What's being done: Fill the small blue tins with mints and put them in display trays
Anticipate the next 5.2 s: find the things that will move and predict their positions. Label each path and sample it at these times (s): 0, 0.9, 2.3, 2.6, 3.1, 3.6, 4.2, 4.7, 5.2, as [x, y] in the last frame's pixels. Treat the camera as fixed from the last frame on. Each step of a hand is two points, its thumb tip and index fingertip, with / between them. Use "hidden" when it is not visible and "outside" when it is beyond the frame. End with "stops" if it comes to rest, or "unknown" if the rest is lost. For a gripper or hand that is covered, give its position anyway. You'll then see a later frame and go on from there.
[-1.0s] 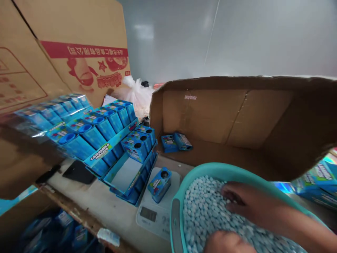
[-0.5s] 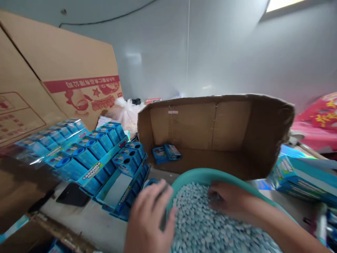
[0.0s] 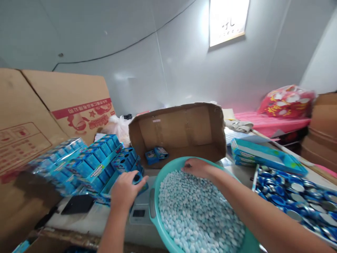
small blue tin: [139, 181] [119, 168] [116, 172] stops
small blue tin: [161, 153] [161, 153] hidden [167, 172] [167, 175] [169, 172] [170, 173] [165, 177] [173, 168]
left hand: [146, 177]/[139, 173] [120, 169]/[122, 158] unknown
right hand: [183, 169]/[188, 172] [182, 169]/[186, 170] [185, 187]/[181, 184] [189, 215]/[178, 179] [193, 225]/[181, 195] unknown

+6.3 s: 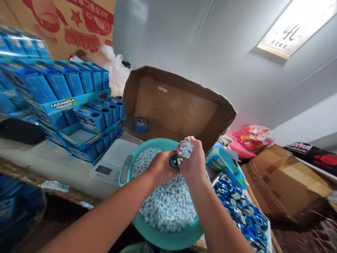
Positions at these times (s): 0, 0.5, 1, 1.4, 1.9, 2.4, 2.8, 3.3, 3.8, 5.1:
handful of mints: [186, 148] [182, 151] [179, 158] [180, 151] [180, 149] hidden hidden hidden hidden hidden
left hand: [179, 167]/[184, 162] [180, 166]/[184, 159] [177, 170]/[182, 162] [177, 167]/[179, 163] [177, 166]/[178, 161] [178, 164]/[178, 156] [175, 165]/[177, 157] [176, 166]/[178, 158] [178, 160]/[176, 145] [182, 174]/[182, 171]
right hand: [190, 138]/[188, 141] [186, 140]/[185, 143] [185, 145]/[184, 150] [183, 141]/[180, 148] [184, 143]/[175, 139] [185, 147]/[175, 144] [180, 157]/[174, 158] [175, 156]/[171, 154] [167, 196]/[169, 179] [187, 141]/[187, 149]

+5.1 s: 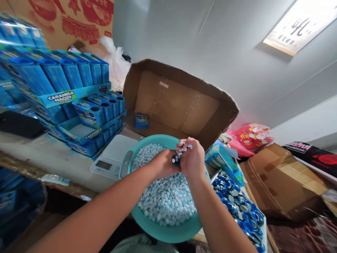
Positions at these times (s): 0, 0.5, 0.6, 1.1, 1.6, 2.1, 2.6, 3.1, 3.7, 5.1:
left hand: [182, 170]/[183, 167] [183, 174]/[188, 167] [183, 173]/[189, 165] [181, 168]/[186, 163] [183, 167]/[186, 152] [182, 164]/[185, 153] [180, 165]/[175, 157] [179, 168]/[182, 159] [178, 171]/[181, 162] [178, 171]/[179, 165]
right hand: [189, 138]/[188, 146] [189, 143]/[186, 153] [188, 143]/[185, 152] [183, 138]/[177, 150] [186, 157]/[180, 147] [188, 163]/[183, 157] [167, 194]/[172, 177] [185, 168]/[182, 175] [186, 142]/[183, 142] [193, 138]/[178, 145]

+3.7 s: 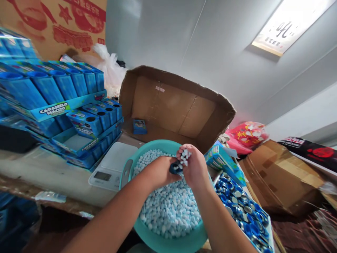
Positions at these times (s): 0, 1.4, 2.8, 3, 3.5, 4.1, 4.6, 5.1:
small blue tin: [176, 168] [173, 168] [117, 154] [117, 154] [117, 154] [115, 154] [126, 145] [127, 150]
left hand: [180, 178]/[183, 168] [180, 178]/[181, 171] [166, 200]/[165, 187] [165, 199]/[164, 201] [169, 206]/[167, 200] [117, 160]/[108, 145] [117, 154]/[137, 141] [118, 160]/[139, 152]
right hand: [187, 147]/[184, 148] [194, 145]/[179, 152] [176, 187]/[171, 186] [176, 187]/[172, 183] [170, 196]/[165, 197] [183, 184]/[177, 178] stops

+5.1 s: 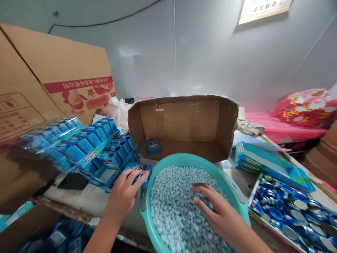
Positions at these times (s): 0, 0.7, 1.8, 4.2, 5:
small blue tin: [140, 174] [144, 176] [104, 164] stops
small blue tin: [153, 146] [153, 146] [153, 146] [154, 146] [163, 161]
shallow cardboard box: [183, 129] [183, 129] [183, 129] [183, 129] [189, 121]
left hand: [134, 184]/[148, 173] [140, 185]/[150, 174] [83, 211]/[74, 210] [157, 144]/[153, 141] [166, 168]/[159, 154]
right hand: [195, 197]/[190, 193] [179, 205]/[164, 196] [176, 180]/[176, 181] [174, 195]/[166, 181] unknown

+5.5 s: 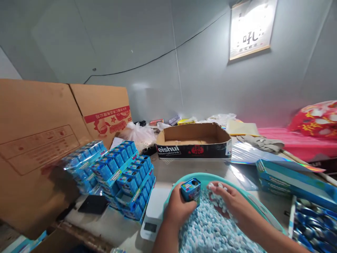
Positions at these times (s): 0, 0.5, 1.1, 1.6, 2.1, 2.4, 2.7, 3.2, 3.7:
small blue tin: [191, 190] [202, 201] [204, 202] [202, 199] [204, 198] [203, 197] [200, 196] [202, 198] [195, 191]
handful of mints: [220, 197] [210, 183] [207, 188] [207, 188] [206, 184] [206, 185] [205, 186] [206, 192] hidden
left hand: [195, 205]/[191, 184] [197, 214]/[204, 193] [198, 213]/[203, 192] [199, 210]/[204, 191] [208, 208]/[205, 192] [207, 208]/[204, 192] [206, 206]/[202, 191] [205, 208]/[204, 194] [199, 199]/[196, 185]
right hand: [209, 184]/[208, 189] [208, 169]/[207, 170] [208, 177]/[207, 179] [208, 175]/[208, 182] [209, 178]/[208, 185] [208, 181]/[206, 187] [211, 182]/[207, 186] [208, 180]/[199, 176] [208, 193]/[202, 178]

